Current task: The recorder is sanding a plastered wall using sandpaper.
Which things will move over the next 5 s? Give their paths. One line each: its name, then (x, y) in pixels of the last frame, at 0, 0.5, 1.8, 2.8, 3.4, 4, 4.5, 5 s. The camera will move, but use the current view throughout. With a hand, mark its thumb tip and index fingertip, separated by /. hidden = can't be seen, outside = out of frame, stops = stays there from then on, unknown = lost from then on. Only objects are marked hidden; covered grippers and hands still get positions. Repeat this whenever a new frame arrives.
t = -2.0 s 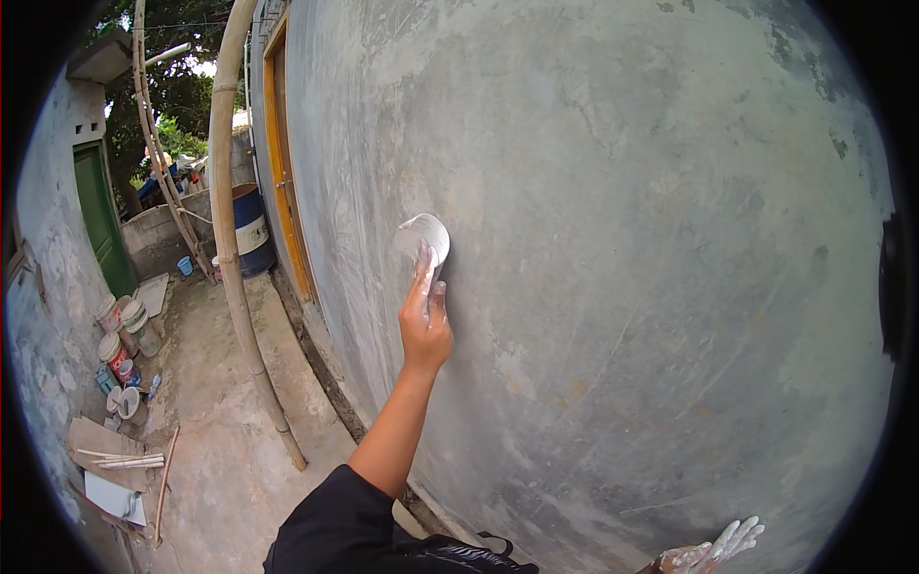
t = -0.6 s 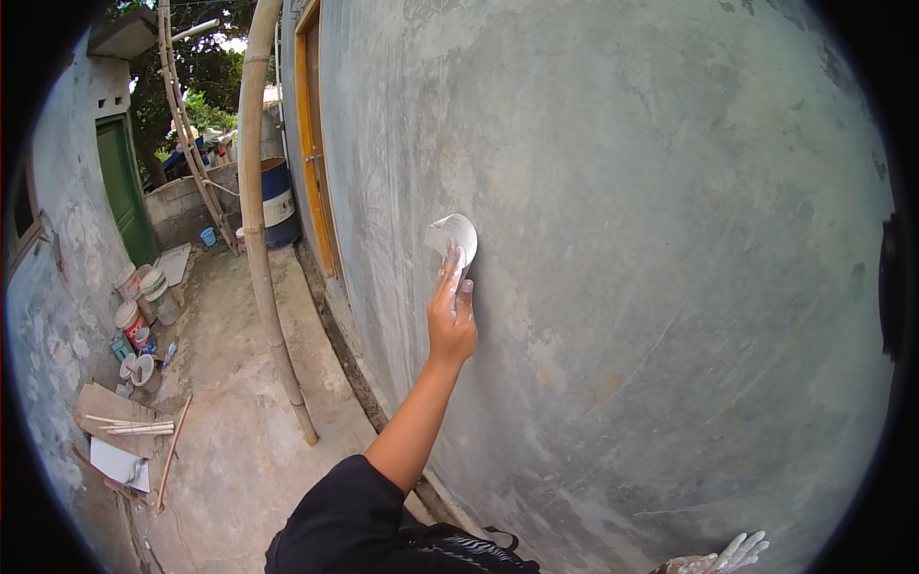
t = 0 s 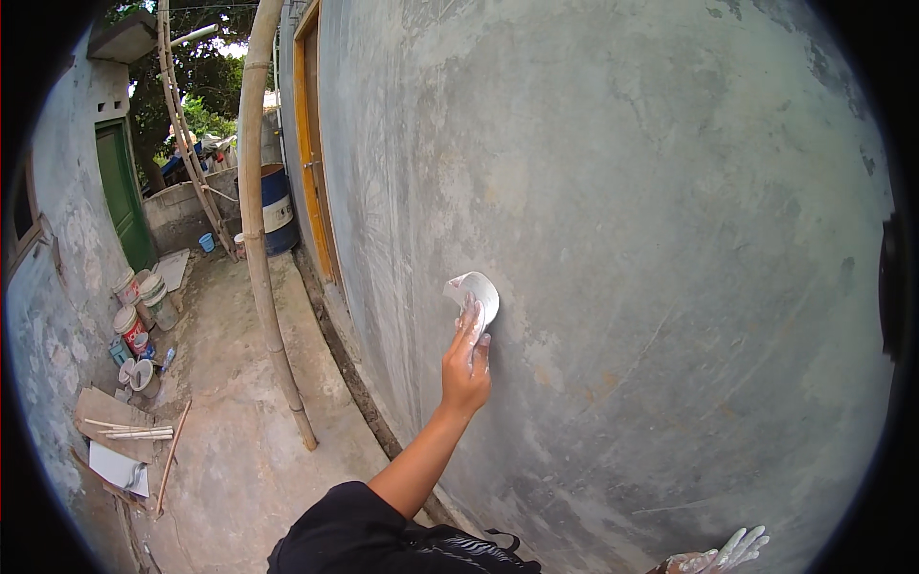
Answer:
curled white sandpaper sheet: (474, 300) (472, 259) (470, 264) (482, 286) (470, 267) (462, 269) (460, 276) (491, 315)
left hand: (481, 329)/(476, 297) (483, 307)/(481, 271) (480, 313)/(482, 279) (492, 328)/(489, 294) (484, 310)/(478, 278) (474, 310)/(467, 282) (472, 317)/(466, 287) (486, 346)/(489, 311)

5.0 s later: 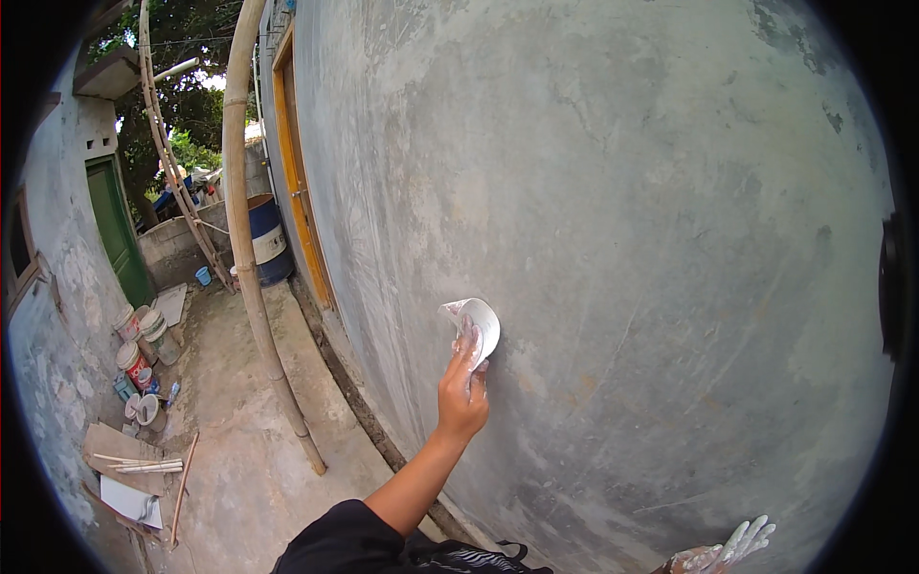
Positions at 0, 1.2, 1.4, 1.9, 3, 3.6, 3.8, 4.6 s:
curled white sandpaper sheet: (474, 329) (422, 255) (457, 286) (435, 245) (427, 271) (381, 219) (365, 220) (372, 229)
left hand: (472, 359)/(471, 325) (440, 298)/(434, 269) (460, 324)/(457, 288) (452, 295)/(449, 260) (442, 308)/(436, 281) (387, 248)/(384, 229) (373, 245)/(374, 228) (377, 257)/(378, 239)
right hand: (708, 549)/(745, 516) (719, 546)/(757, 517) (716, 551)/(752, 515) (711, 555)/(752, 516) (716, 543)/(759, 512) (627, 486)/(677, 465) (537, 439)/(585, 418) (548, 417)/(591, 409)

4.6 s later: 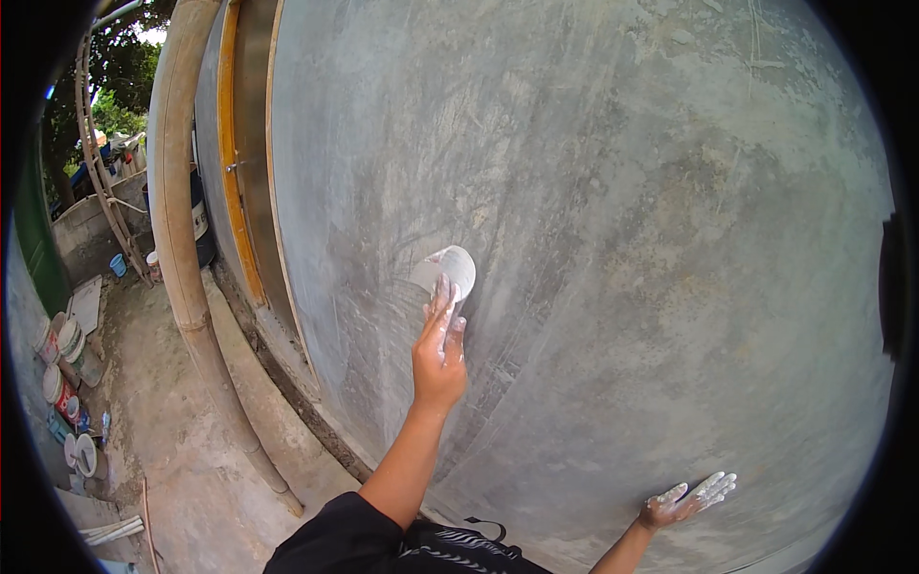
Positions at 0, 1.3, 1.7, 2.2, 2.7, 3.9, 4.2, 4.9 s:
curled white sandpaper sheet: (447, 274) (474, 294) (468, 295) (450, 276) (433, 262) (426, 265) (464, 300) (441, 293)
left hand: (462, 324)/(458, 291) (475, 336)/(474, 296) (472, 333)/(469, 295) (468, 325)/(460, 290) (456, 310)/(445, 277) (447, 317)/(440, 288) (469, 340)/(465, 306) (448, 332)/(445, 300)

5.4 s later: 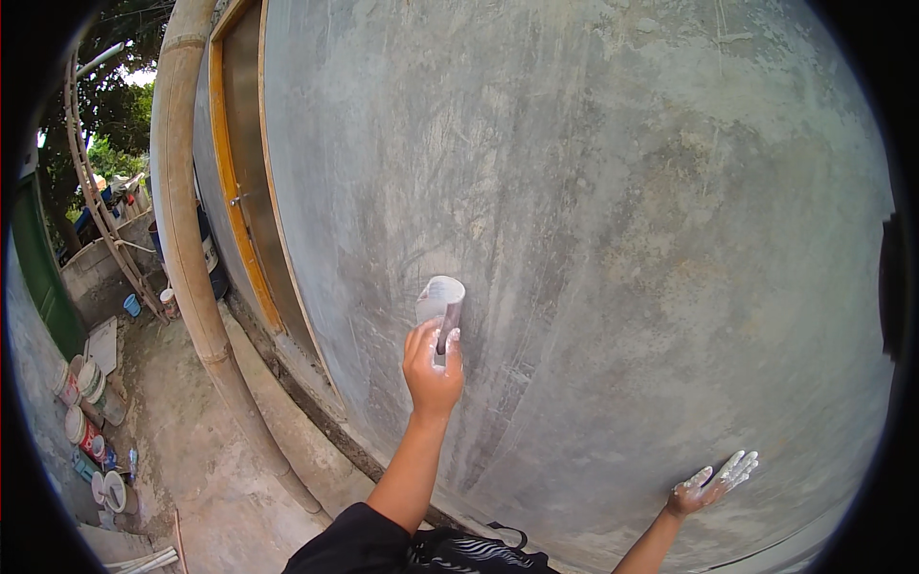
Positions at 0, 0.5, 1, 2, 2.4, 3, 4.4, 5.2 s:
curled white sandpaper sheet: (441, 306) (428, 297) (422, 285) (439, 315) (447, 325) (460, 340) (436, 319) (429, 317)
left hand: (452, 330)/(444, 321) (469, 317)/(441, 284) (461, 305)/(432, 259) (478, 331)/(440, 297) unknown

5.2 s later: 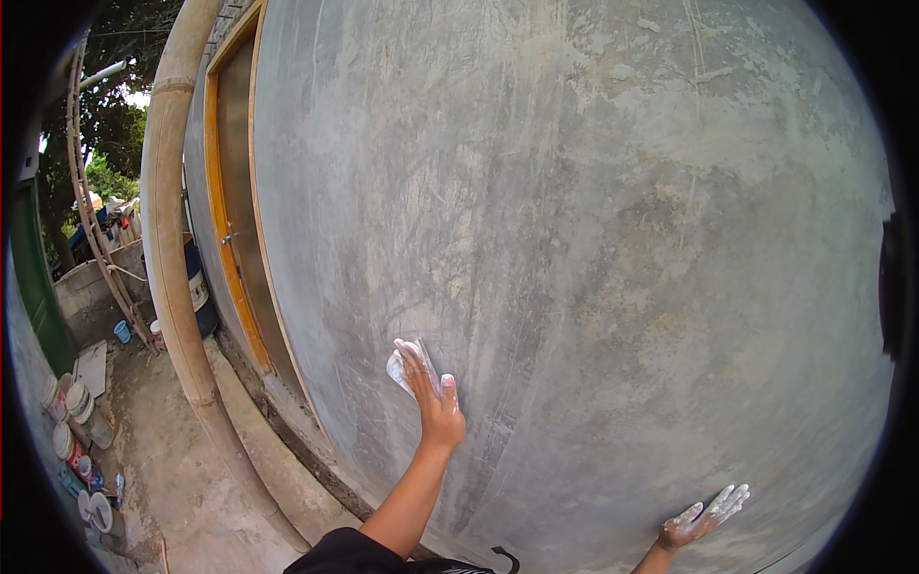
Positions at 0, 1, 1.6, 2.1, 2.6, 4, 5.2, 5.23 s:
curled white sandpaper sheet: (412, 369) (367, 314) (366, 291) (364, 272) (359, 259) hidden (354, 227) (353, 227)
left hand: (441, 370)/(401, 340) (397, 315)/(361, 288) unknown

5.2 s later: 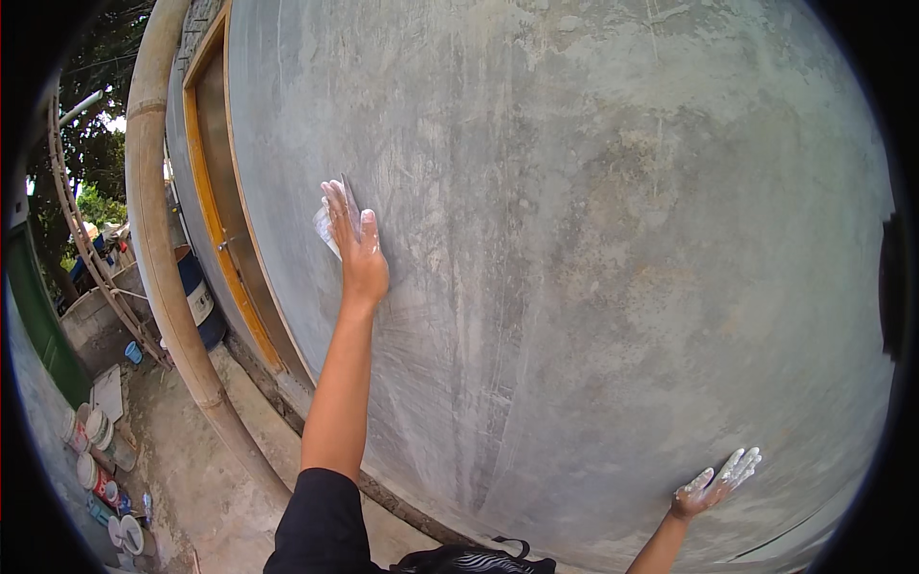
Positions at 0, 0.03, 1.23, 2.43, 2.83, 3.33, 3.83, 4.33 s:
curled white sandpaper sheet: (334, 217) (333, 216) (325, 246) (331, 278) (351, 301) (368, 332) (421, 359) (427, 364)

